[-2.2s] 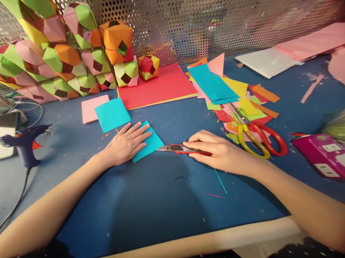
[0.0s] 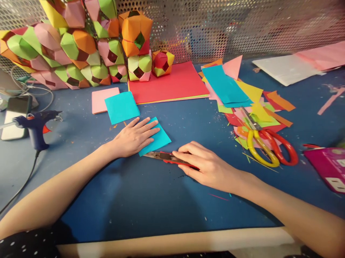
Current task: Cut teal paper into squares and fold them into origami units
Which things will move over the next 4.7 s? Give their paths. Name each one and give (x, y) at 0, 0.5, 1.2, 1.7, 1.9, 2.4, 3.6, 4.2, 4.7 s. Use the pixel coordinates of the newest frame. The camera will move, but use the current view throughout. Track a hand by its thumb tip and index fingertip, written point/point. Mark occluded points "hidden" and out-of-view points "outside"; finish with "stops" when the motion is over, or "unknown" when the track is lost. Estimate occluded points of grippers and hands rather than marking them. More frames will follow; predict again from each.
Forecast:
red utility knife: (171, 158) (167, 160) (173, 172) (173, 178) stops
teal paper square: hidden hidden hidden hidden hidden (145, 132) (138, 128) (134, 128) (137, 129)
left hand: (153, 141)/(159, 130) (153, 140)/(159, 130) (151, 136)/(154, 123) (152, 141)/(156, 133) (152, 142)/(156, 134) (156, 147)/(162, 141) (150, 141)/(154, 140) (151, 139)/(152, 140) (151, 140)/(152, 143)
right hand: (183, 164)/(170, 155) (181, 167)/(169, 159) (188, 164)/(177, 154) (177, 160)/(168, 145) (178, 157)/(171, 142) (176, 154)/(172, 143) (166, 139)/(164, 139) (164, 135)/(166, 137) (164, 135)/(166, 136)

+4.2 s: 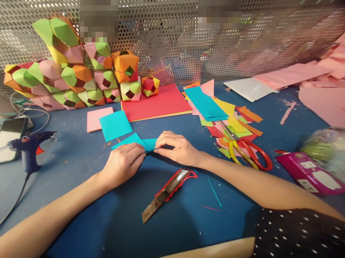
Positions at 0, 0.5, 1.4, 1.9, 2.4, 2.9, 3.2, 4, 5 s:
teal paper square: (142, 146) (144, 150) (154, 145) (144, 141) (142, 147) (111, 116) (115, 127) (116, 124) (118, 127)
teal paper square: (128, 145) (131, 147) (133, 146) (142, 157) (138, 160) (110, 120) (114, 129) (115, 127) hidden
left hand: (144, 155)/(146, 155) (144, 156)/(145, 159) (132, 153)/(141, 143) (139, 161)/(143, 156) (140, 159)/(146, 153) (103, 132)/(109, 126) (115, 140)/(116, 134) (113, 137)/(116, 128) (115, 137)/(113, 129)
right hand: (155, 151)/(158, 153) (155, 151)/(157, 152) (169, 125)/(170, 130) (159, 153)/(154, 154) (153, 171)/(143, 167) (159, 136)/(157, 141) (156, 140)/(154, 144) (155, 140)/(154, 142) (171, 153)/(168, 144)

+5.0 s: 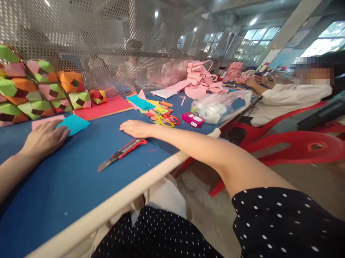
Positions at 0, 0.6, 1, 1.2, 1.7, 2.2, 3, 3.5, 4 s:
teal paper square: (73, 125) (75, 126) (75, 127) (74, 126) (73, 128) (73, 129) (74, 132) (59, 127) (73, 114)
teal paper square: hidden hidden hidden hidden (72, 131) (72, 131) (75, 134) (61, 127) (77, 118)
small stack of teal paper squares: (62, 112) (62, 112) (62, 112) (62, 112) (62, 112) (62, 112) (62, 112) (60, 127) (79, 120)
left hand: (70, 132)/(69, 131) (74, 136)/(71, 135) (72, 136)/(71, 137) (72, 135)/(71, 137) (69, 135)/(68, 138) (65, 134)/(62, 131) (60, 133)/(61, 124) (38, 129)/(39, 129) (58, 113)/(59, 114)
right hand: (124, 136)/(121, 132) (148, 141)/(146, 141) (143, 140)/(144, 139) (140, 137)/(142, 138) (121, 130)/(122, 132) (120, 127)/(120, 132) stops

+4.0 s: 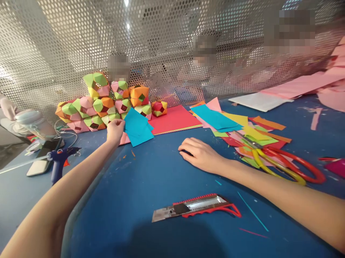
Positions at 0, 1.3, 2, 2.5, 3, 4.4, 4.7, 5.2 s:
teal paper square: (135, 123) (172, 154) (166, 159) stops
left hand: (124, 122)/(124, 122) (155, 147)/(156, 145) (151, 150)/(154, 151) (150, 149)/(154, 151) (148, 150)/(153, 151) (154, 150)/(155, 152) (153, 150)/(155, 152) (150, 148)/(152, 147)
right hand: (182, 152)/(180, 153) (174, 142)/(175, 144) (175, 165)/(169, 165) (174, 168)/(168, 169) (174, 168)/(169, 168) (174, 169)/(172, 170) (174, 169)/(172, 170) (174, 178)/(178, 174)

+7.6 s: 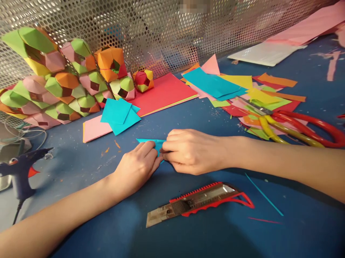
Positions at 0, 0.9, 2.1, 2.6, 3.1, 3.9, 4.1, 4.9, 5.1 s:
teal paper square: (157, 147) (160, 148) (148, 135) (155, 140) (157, 141) (159, 149) (159, 149) (157, 153) (156, 154)
left hand: (163, 158)/(154, 160) (159, 158)/(148, 156) (140, 138)/(135, 145) (140, 136)/(135, 130) (139, 142)/(140, 132) (137, 145)/(146, 146) (138, 146)/(147, 146) (137, 142)/(140, 141) (136, 141)/(141, 141)
right hand: (168, 161)/(174, 162) (189, 147)/(190, 152) (159, 143)/(163, 133) (169, 135)/(163, 126) (171, 134)/(172, 133) (167, 141)/(165, 144) (166, 146)/(162, 145) (167, 146)/(162, 148) (168, 154)/(160, 156)

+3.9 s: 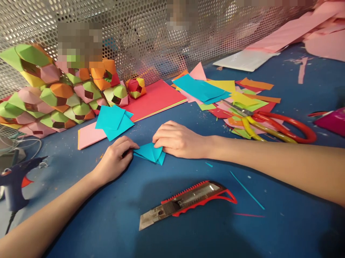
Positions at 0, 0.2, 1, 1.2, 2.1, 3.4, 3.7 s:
teal paper square: (151, 153) (151, 153) (150, 157) (149, 158) (147, 160) stops
left hand: (130, 150)/(139, 150) (131, 151)/(140, 151) (130, 147)/(134, 146) (130, 147)/(134, 146) (135, 148)/(136, 149) (133, 148)/(136, 149) (129, 146)/(132, 145)
right hand: (158, 145)/(157, 148) (158, 150)/(154, 149) (158, 150)/(154, 152) (159, 157)/(152, 159) (159, 165)/(152, 166) (160, 169)/(152, 169) (160, 169)/(153, 169)

